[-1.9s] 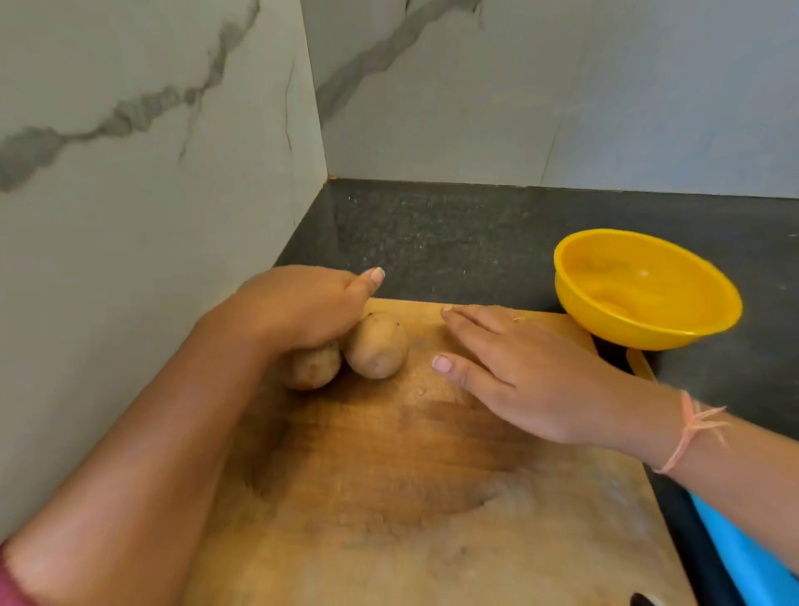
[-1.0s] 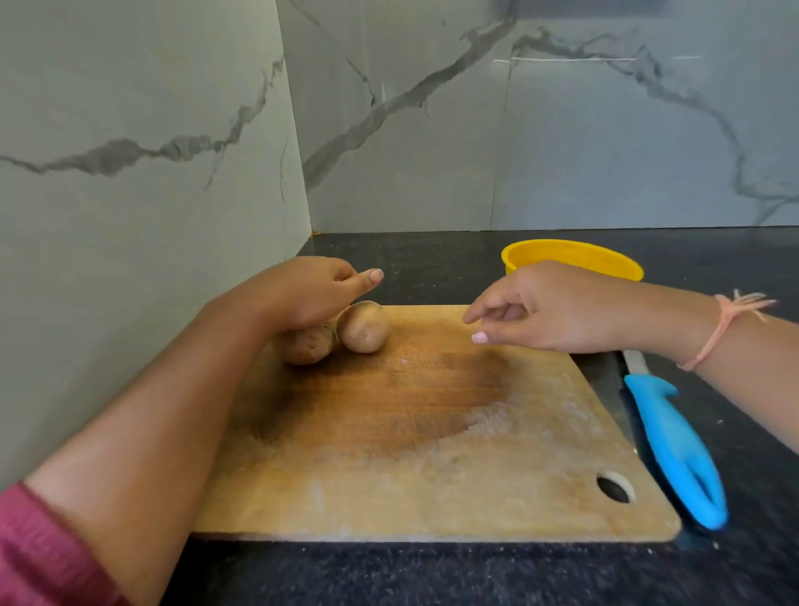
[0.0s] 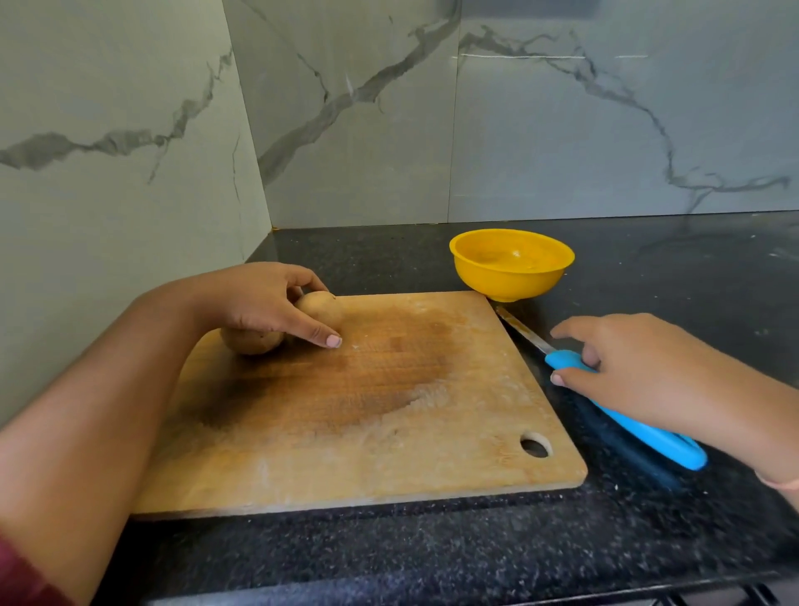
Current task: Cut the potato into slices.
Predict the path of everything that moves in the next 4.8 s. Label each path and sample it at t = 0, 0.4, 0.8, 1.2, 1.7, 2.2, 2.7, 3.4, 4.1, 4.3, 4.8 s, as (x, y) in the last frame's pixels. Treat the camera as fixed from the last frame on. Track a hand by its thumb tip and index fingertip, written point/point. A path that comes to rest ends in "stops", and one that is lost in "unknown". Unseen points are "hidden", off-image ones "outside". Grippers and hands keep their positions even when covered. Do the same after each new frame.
knife with blue handle: (582, 371) (581, 358) (442, 319) (410, 311) (399, 317) (395, 320) (373, 309) (397, 345) (424, 355) (442, 334) (394, 326)
left hand: (343, 342)/(341, 306) (343, 339)/(339, 295) (335, 342)/(340, 286) (341, 325)/(343, 284) (340, 327)/(343, 286) (335, 328)/(348, 288) (338, 329)/(346, 290) (338, 326)/(344, 289) (331, 325)/(334, 290) stops
right hand: (537, 360)/(536, 318) (547, 340)/(548, 313) (429, 293)/(413, 304) (399, 323)/(387, 316) (392, 316)/(373, 292) (387, 317)/(375, 293) (371, 313)/(364, 294) (388, 345)/(377, 306) (417, 344)/(396, 294) (429, 329)/(421, 291) (383, 318)/(378, 263)

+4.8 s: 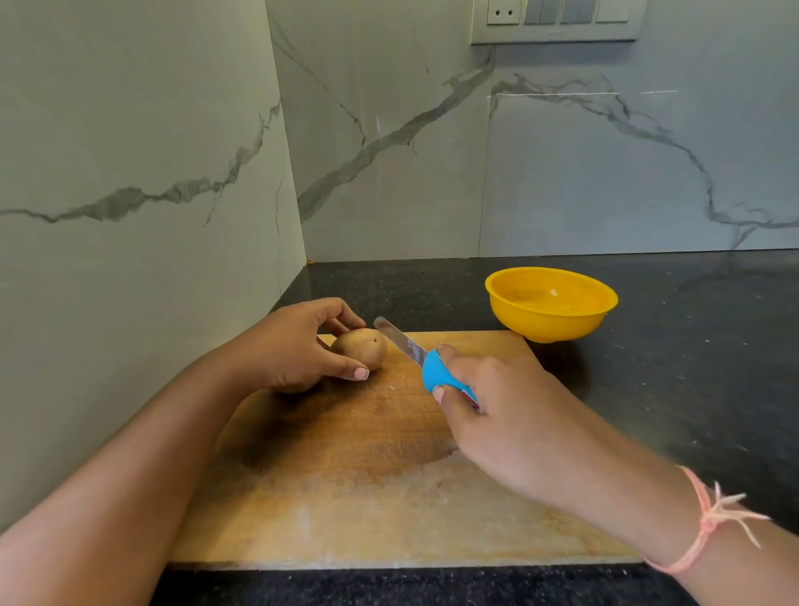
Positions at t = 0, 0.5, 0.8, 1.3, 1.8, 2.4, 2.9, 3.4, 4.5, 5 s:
knife with blue handle: (437, 372) (412, 348) (405, 353) (455, 396) (430, 366) (400, 340) (400, 350) (438, 394) (400, 342) (391, 338)
right hand: (426, 363)/(420, 306) (413, 353)/(404, 334) (405, 360)/(397, 335) (450, 395)/(433, 357) (419, 357)/(411, 306) (408, 345)/(397, 331) (397, 361)/(391, 330) (435, 403)/(427, 387) (396, 354)/(388, 336) (381, 352)/(385, 319)

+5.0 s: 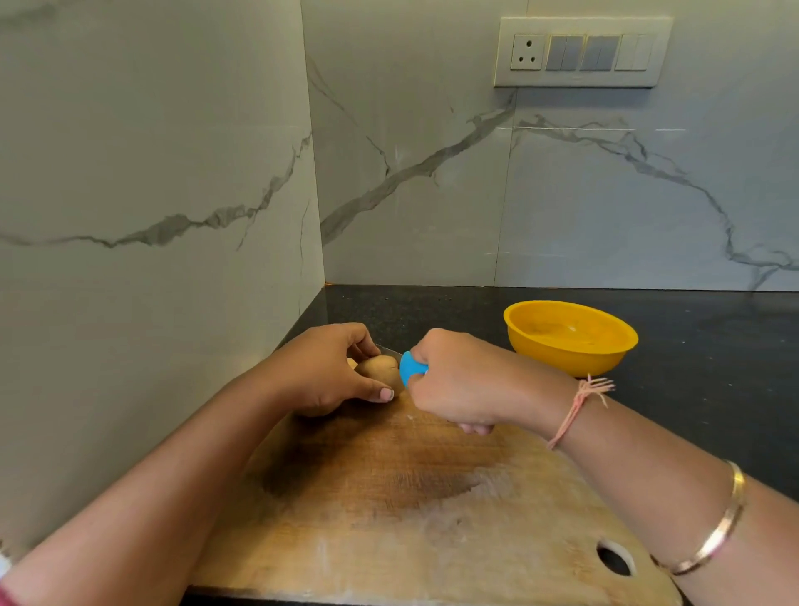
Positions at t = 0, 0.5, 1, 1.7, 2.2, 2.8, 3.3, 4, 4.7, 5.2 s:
knife with blue handle: (411, 367) (414, 379) (420, 390) (454, 433) (452, 402) (419, 382) (411, 369) (422, 405) (464, 443) (469, 409)
right hand: (402, 381)/(405, 347) (414, 391)/(411, 370) (415, 397)/(409, 373) (447, 440)/(434, 410) (443, 394)/(432, 363) (406, 399)/(407, 393) (413, 380)/(418, 374) (416, 415)/(410, 389) (456, 452)/(442, 422) (462, 409)/(446, 368)

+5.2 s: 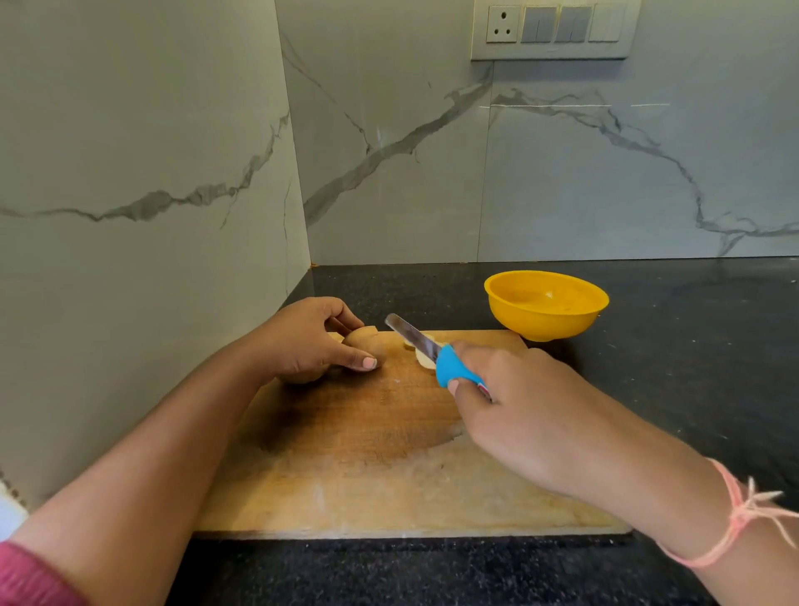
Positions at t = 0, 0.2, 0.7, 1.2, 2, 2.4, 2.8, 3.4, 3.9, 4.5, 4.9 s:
knife with blue handle: (449, 365) (431, 364) (398, 347) (392, 349) (449, 388) (433, 364) (419, 365) (407, 352) (379, 346) (385, 364) (385, 370)
right hand: (443, 364)/(428, 330) (420, 359)/(408, 328) (390, 361)/(393, 354) (387, 363)/(394, 356) (456, 396)/(442, 373) (433, 361)/(416, 345) (410, 363)/(403, 336) (404, 364)/(394, 345) (369, 362)/(373, 359) (377, 390)/(374, 368) (381, 390)/(376, 381)

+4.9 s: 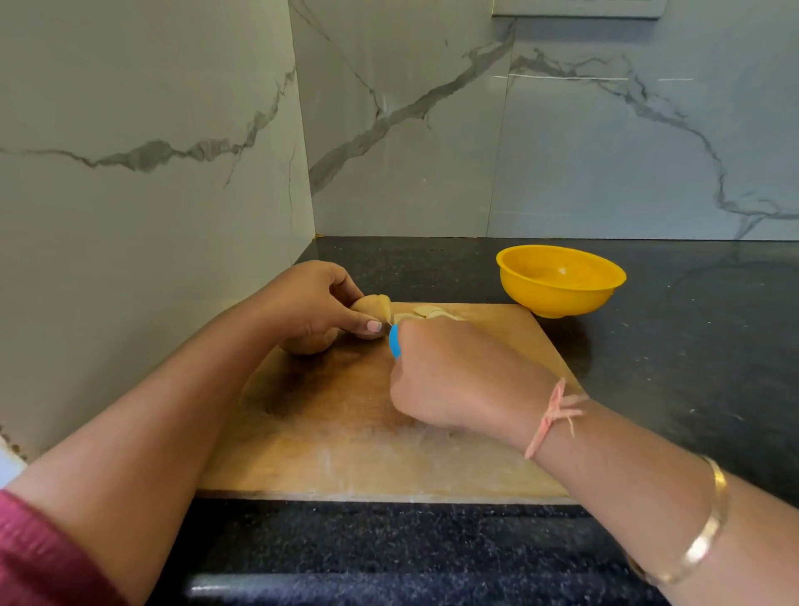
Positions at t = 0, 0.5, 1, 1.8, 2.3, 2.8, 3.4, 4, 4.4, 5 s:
knife with blue handle: (395, 340) (474, 363) (430, 337) (390, 333) (429, 354) (435, 332) (400, 313) (407, 337) (454, 366) (424, 338)
right hand: (390, 360)/(384, 351) (470, 368)/(456, 352) (424, 332)/(416, 317) (386, 349)/(392, 346) (422, 366)/(416, 339) (427, 325)/(421, 293) (394, 331)/(409, 338) (403, 357)/(398, 340) (447, 373)/(437, 352) (412, 338)/(409, 287)

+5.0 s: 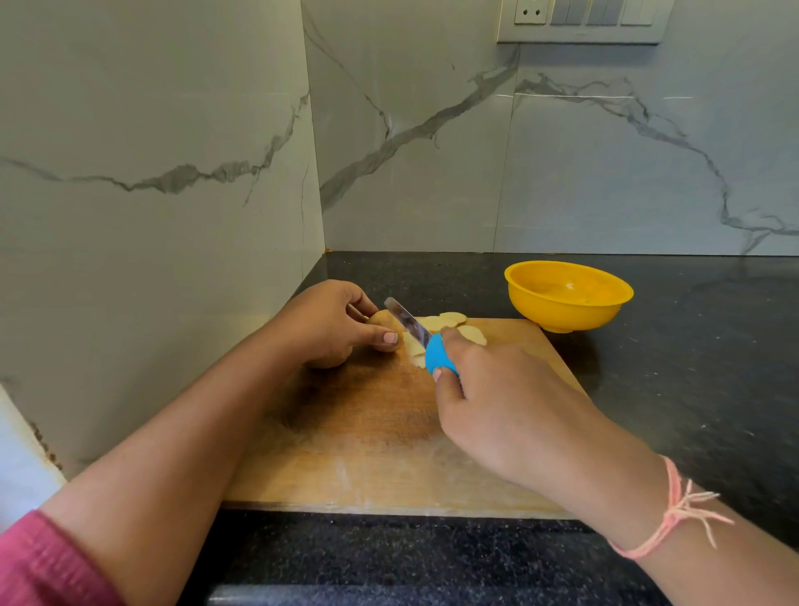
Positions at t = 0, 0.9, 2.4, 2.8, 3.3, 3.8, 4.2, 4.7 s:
knife with blue handle: (437, 352) (412, 345) (444, 371) (451, 379) (445, 385) (466, 384) (456, 352) (441, 351)
left hand: (396, 333)/(384, 319) (397, 340)/(390, 322) (391, 313)/(385, 307) (403, 331)/(390, 311) (402, 344)/(396, 312) (389, 343)/(384, 304) (391, 325)/(383, 320) (396, 328)/(387, 298)
right hand: (426, 353)/(422, 303) (404, 364)/(404, 341) (441, 362)/(437, 338) (446, 375)/(440, 354) (436, 398)/(437, 367) (456, 392)/(452, 366) (448, 347)/(441, 311) (439, 345)/(435, 318)

